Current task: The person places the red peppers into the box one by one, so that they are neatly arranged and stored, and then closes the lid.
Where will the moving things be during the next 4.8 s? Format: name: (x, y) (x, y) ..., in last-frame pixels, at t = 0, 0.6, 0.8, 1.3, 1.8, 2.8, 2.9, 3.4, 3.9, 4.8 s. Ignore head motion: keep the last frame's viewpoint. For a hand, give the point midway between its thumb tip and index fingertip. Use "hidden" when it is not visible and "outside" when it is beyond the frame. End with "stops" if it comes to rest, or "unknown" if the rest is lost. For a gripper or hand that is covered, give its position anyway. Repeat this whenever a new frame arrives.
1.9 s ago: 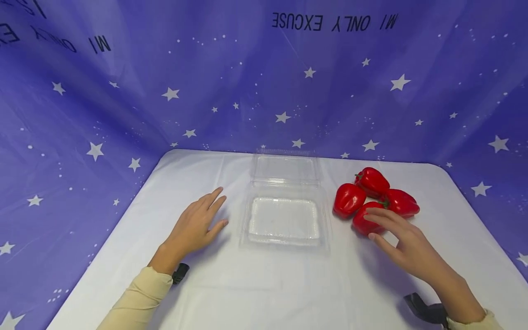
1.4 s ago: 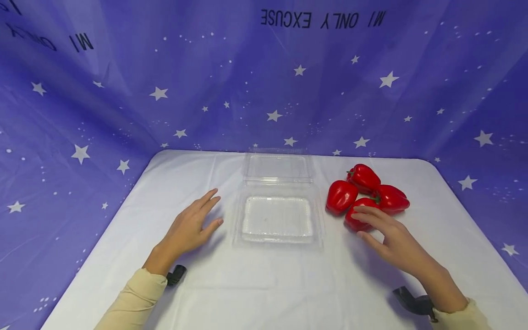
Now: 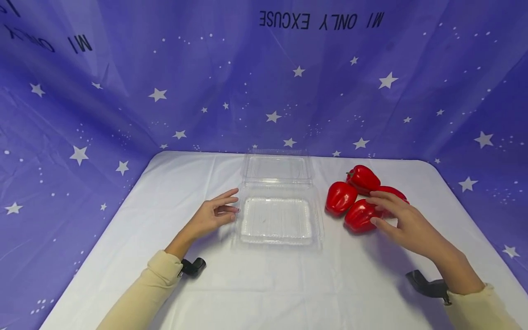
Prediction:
right hand: (368, 214) (380, 208) (374, 204) (349, 194) (337, 197) (337, 204) (338, 205) (338, 205) (348, 196) (346, 199)

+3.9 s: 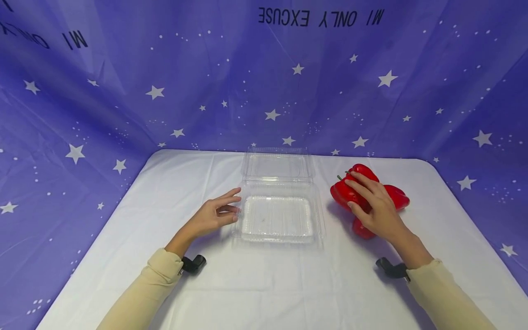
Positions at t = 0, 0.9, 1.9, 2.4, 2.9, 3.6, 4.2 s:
red bell pepper: (348, 194) (345, 196) (343, 199) (337, 198) (314, 193) (295, 190) (274, 188)
right hand: (347, 195) (345, 198) (342, 207) (334, 206) (309, 202) (289, 198) (266, 194)

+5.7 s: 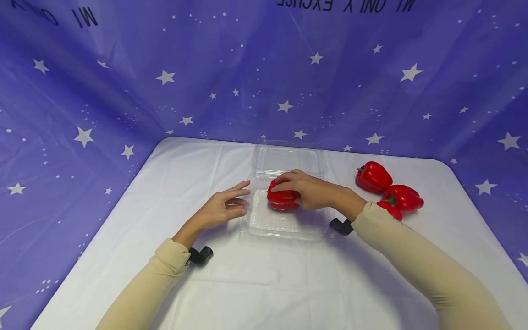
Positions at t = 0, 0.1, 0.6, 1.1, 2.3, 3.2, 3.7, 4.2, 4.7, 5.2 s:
red bell pepper: (284, 195) (284, 195) (278, 194) (277, 192) (271, 192) stops
red bell pepper: (386, 213) (386, 213) (386, 213) (386, 213) (386, 213) (386, 213) (386, 213) (386, 213) (386, 213) (384, 223)
right hand: (283, 198) (284, 197) (280, 197) (280, 197) (274, 199) (293, 189) (367, 203) (403, 221) (392, 221) (382, 221)

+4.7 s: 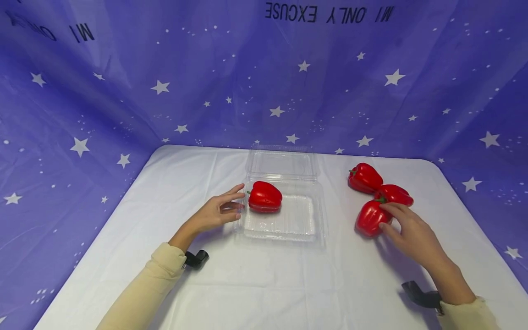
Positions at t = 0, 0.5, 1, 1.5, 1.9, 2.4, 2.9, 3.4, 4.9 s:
red bell pepper: (374, 218) (371, 220) (371, 219) (368, 217) (367, 217) (366, 216) (366, 216) (364, 212) (302, 201)
right hand: (382, 219) (373, 219) (370, 220) (370, 218) (369, 220) (365, 220) (364, 220) (362, 215) (301, 210)

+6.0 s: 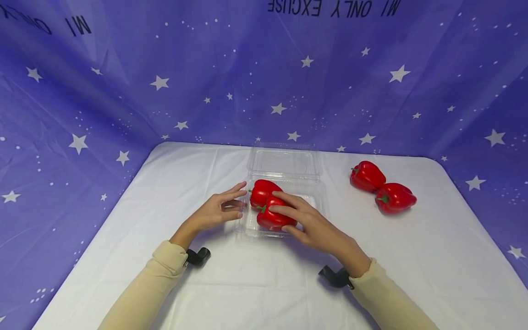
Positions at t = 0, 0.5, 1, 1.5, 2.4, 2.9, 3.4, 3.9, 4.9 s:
red bell pepper: (277, 214) (271, 215) (263, 215) stops
right hand: (274, 222) (269, 222) (262, 223) (263, 220) (262, 220) (262, 220) (278, 223) (351, 212) (411, 204)

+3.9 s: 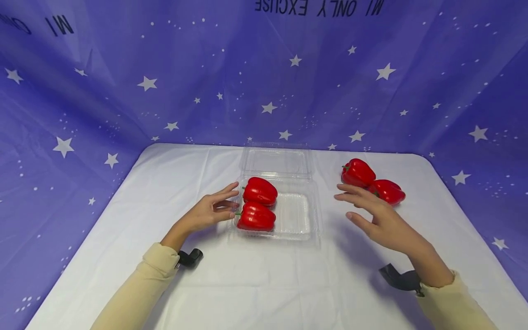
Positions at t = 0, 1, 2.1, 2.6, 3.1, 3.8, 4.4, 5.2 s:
red bell pepper: (387, 192) (387, 192) (383, 196) (385, 201) (374, 214) stops
right hand: (341, 210) (400, 200) (386, 199) (384, 198) (369, 213) (366, 218) stops

